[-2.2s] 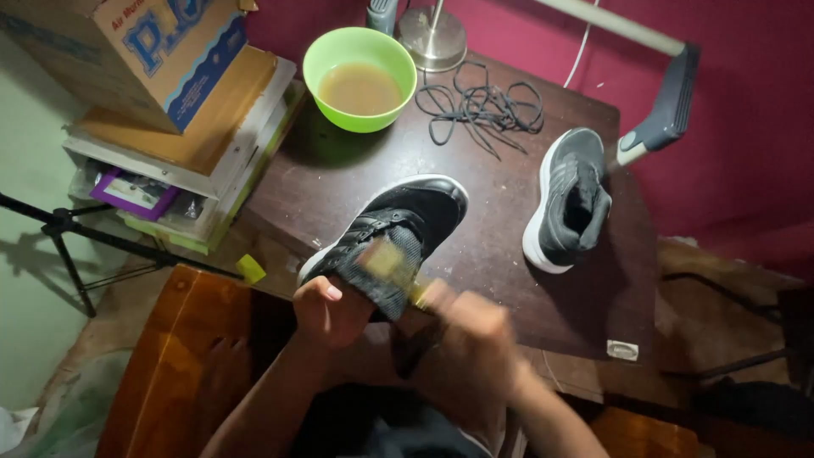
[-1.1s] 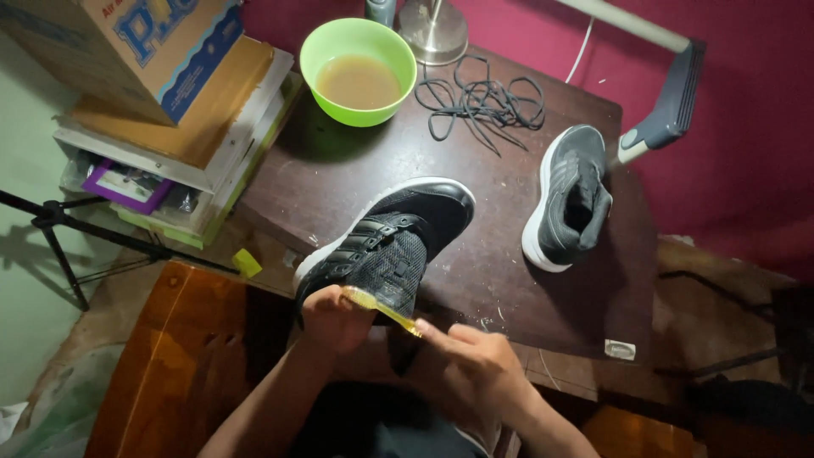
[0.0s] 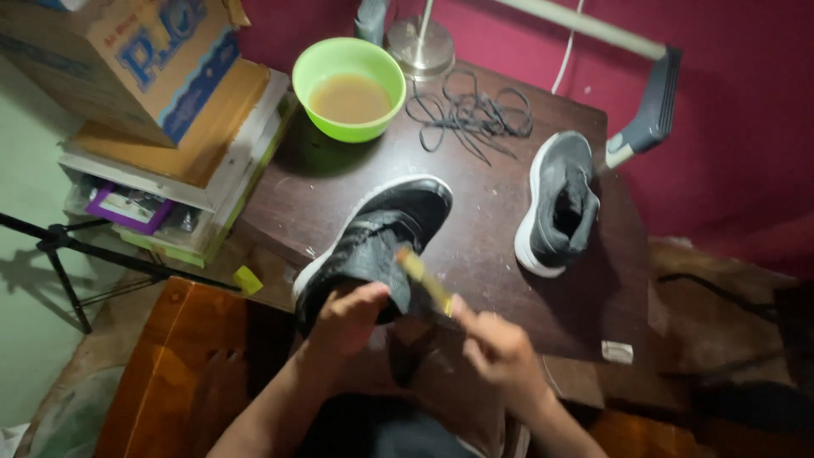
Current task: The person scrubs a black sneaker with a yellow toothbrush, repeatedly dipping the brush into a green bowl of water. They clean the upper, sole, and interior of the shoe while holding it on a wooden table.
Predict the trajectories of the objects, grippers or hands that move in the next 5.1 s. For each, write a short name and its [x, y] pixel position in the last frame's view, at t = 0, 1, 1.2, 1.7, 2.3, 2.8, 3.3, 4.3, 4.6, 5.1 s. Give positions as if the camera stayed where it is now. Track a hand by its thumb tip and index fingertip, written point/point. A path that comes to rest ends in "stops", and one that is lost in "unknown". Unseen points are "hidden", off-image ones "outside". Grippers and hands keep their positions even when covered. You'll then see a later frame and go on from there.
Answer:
yellow toothbrush: [430, 282] [427, 289] [430, 248] [433, 271] [431, 293] [413, 299] [415, 266] [465, 232] [455, 255] [448, 241]
left hand: [377, 300]/[388, 292] [372, 304]/[372, 311] [374, 303]/[371, 313] [371, 301]/[369, 311] [368, 293]/[354, 307] [365, 289]/[348, 290] [369, 297]/[358, 297] [361, 293]/[374, 273] [353, 279]/[398, 248] [348, 282]/[394, 250]
right hand: [473, 340]/[455, 300] [471, 343]/[449, 301] [472, 315]/[449, 270] [476, 331]/[450, 292] [479, 336]/[454, 304] [466, 333]/[442, 302] [457, 328]/[428, 296] [485, 292]/[476, 259] [482, 307]/[473, 275] [471, 300]/[463, 264]

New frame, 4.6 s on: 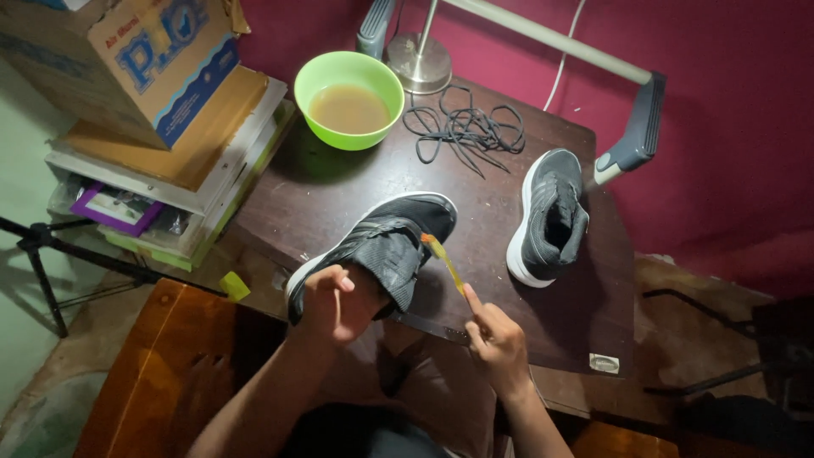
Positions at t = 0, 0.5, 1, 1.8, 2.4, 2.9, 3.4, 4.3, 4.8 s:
black sneaker with white sole: [374, 253] [378, 250] [374, 241] [375, 234] [372, 254] [358, 250] [354, 244] [398, 239] [410, 251]
yellow toothbrush: [449, 266] [443, 252] [432, 270] [422, 282] [397, 272] [406, 257] [374, 282] [518, 281] [283, 316]
left hand: [350, 287]/[395, 257] [345, 290]/[391, 259] [330, 271]/[374, 240] [389, 239]/[398, 231] [361, 269]/[382, 224] [332, 272]/[354, 216] [320, 266]/[348, 215] [422, 274]/[423, 262] [387, 228]/[392, 218]
right hand: [475, 318]/[467, 286] [465, 311]/[457, 275] [455, 325]/[448, 293] [436, 337]/[433, 303] [422, 329]/[417, 293] [429, 314]/[417, 282] [410, 329]/[392, 301] [512, 330]/[523, 298] outside/[337, 441]

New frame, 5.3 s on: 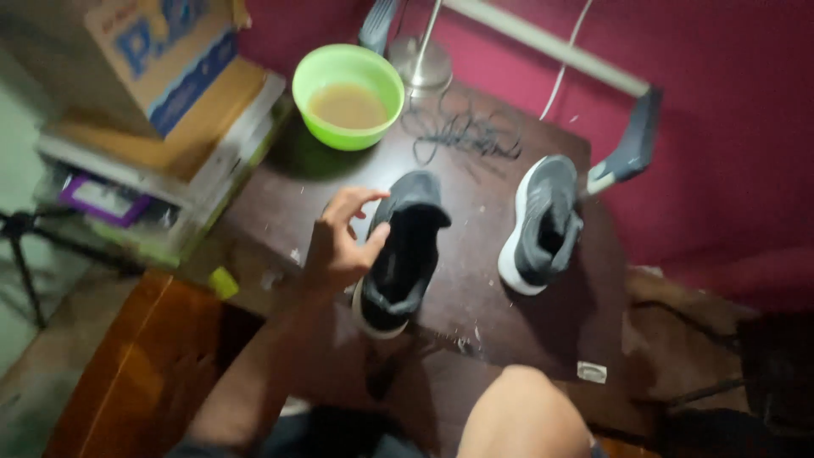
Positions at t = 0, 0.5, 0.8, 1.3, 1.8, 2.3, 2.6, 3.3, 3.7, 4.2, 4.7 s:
black sneaker with white sole: [402, 253] [398, 251] [387, 271] [367, 269] [371, 252] [373, 253] [377, 250] [378, 250] [379, 250] [374, 256] [364, 260]
yellow toothbrush: [435, 256] [505, 232] [467, 195] [394, 129] [373, 112] [383, 86] [375, 101] [375, 108] [391, 97] [345, 199] [324, 223]
left hand: [383, 225]/[384, 194] [411, 198]/[403, 201] [360, 192]/[354, 200] [323, 214]/[337, 173] [337, 231]/[341, 171] [323, 222]/[328, 159] [298, 217]/[307, 162] [296, 212]/[306, 149] [293, 206]/[305, 138] [291, 196]/[307, 139] [293, 197]/[308, 142]
right hand: outside/[220, 449] [417, 289]/[481, 254] [430, 276]/[468, 208] [413, 163]/[407, 137] [388, 130]/[389, 127] [400, 132]/[387, 101] [402, 133]/[390, 103] [401, 140]/[388, 111] [411, 145]/[400, 111] [403, 233]/[369, 212] [393, 242]/[360, 222]

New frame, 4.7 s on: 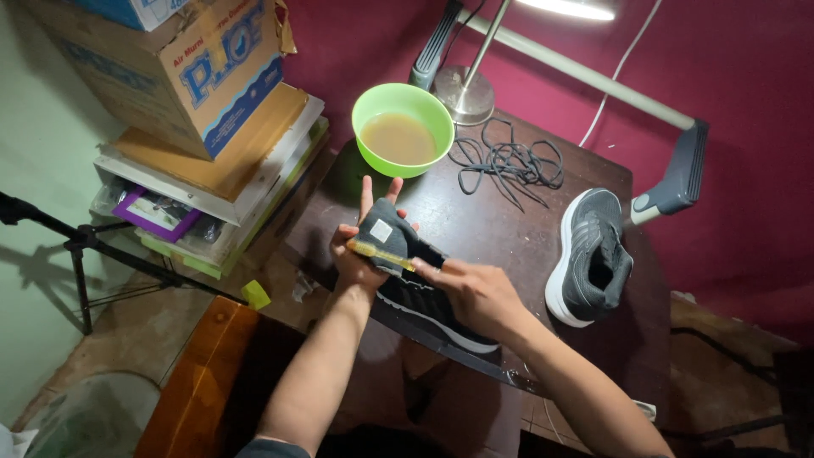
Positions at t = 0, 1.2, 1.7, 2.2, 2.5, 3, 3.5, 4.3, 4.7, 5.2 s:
black sneaker with white sole: [417, 290] [422, 296] [425, 295] [426, 300] [432, 301] [428, 299] [432, 301] stops
yellow toothbrush: [385, 256] [399, 251] [416, 244] [424, 263] [441, 252] [429, 282] [439, 261] [443, 264] [448, 267] [450, 283]
left hand: [357, 229]/[369, 175] [365, 231]/[381, 181] [366, 230]/[379, 180] [369, 230]/[377, 180] [369, 231]/[379, 182] stops
right hand: [451, 277]/[421, 256] [457, 283]/[433, 259] [456, 293]/[427, 266] [480, 300]/[451, 274] [488, 304]/[458, 272] [475, 322]/[448, 296] [489, 308]/[461, 279] [486, 326]/[460, 283] [486, 323]/[459, 290] [495, 330]/[466, 301]

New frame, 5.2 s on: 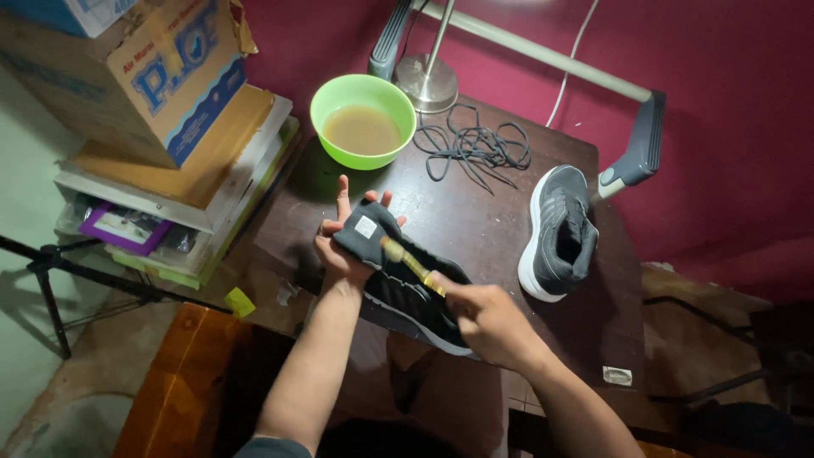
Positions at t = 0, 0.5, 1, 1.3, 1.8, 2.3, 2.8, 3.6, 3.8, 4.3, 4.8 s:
black sneaker with white sole: [407, 285] [410, 289] [420, 286] [415, 291] [414, 294] [414, 293] [418, 291] [424, 291] [423, 294] [422, 293] [414, 298]
yellow toothbrush: [416, 267] [427, 282] [444, 255] [420, 266] [419, 272] [424, 285] [427, 268] [445, 241] [452, 244] [430, 248] [414, 268]
left hand: [336, 229]/[341, 177] [375, 245]/[374, 184] [393, 262]/[405, 202] [397, 262]/[411, 205] [394, 262]/[415, 207] [395, 260]/[421, 212] [405, 251]/[434, 218] [402, 243]/[435, 216] [401, 246]/[439, 219] [400, 247]/[432, 227] [398, 245]/[439, 229]
right hand: [462, 310]/[432, 284] [465, 300]/[437, 289] [458, 279]/[443, 260] [441, 290]/[435, 288] [438, 289]/[439, 292] [453, 287]/[453, 290] [467, 266]/[464, 270] [480, 245]/[475, 255] [485, 242]/[486, 257] [450, 247]/[453, 249] [447, 271]/[439, 272]

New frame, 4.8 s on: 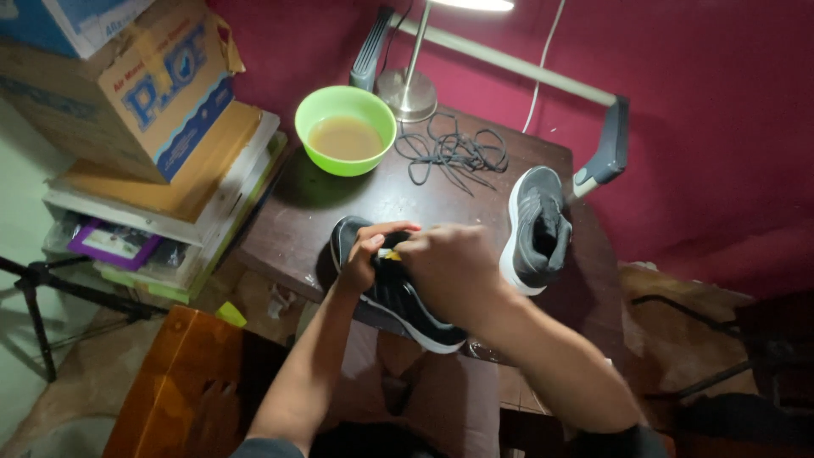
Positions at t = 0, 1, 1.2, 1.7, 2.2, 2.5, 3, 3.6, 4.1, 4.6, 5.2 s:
yellow toothbrush: [392, 256] [397, 259] [398, 259] [419, 247] [450, 269] [469, 289] [496, 274] [425, 153] [374, 126] [376, 121] [383, 126]
left hand: [377, 236]/[417, 221] [377, 233]/[413, 219] [380, 237]/[417, 223] [380, 240]/[416, 232] [383, 241]/[409, 231] [391, 249]/[413, 239] [421, 283]/[436, 243] [335, 234]/[350, 220] [377, 259]/[375, 214] [393, 251]/[383, 218] [394, 249]/[386, 217]
right hand: [423, 257]/[416, 259] [403, 265]/[404, 273] [420, 265]/[419, 270] [444, 254]/[444, 258] [489, 283]/[480, 280] [503, 306]/[497, 301] [529, 310]/[521, 307] [445, 176]/[440, 172] [395, 138]/[390, 132] [403, 153]/[393, 132] [410, 150]/[400, 132]

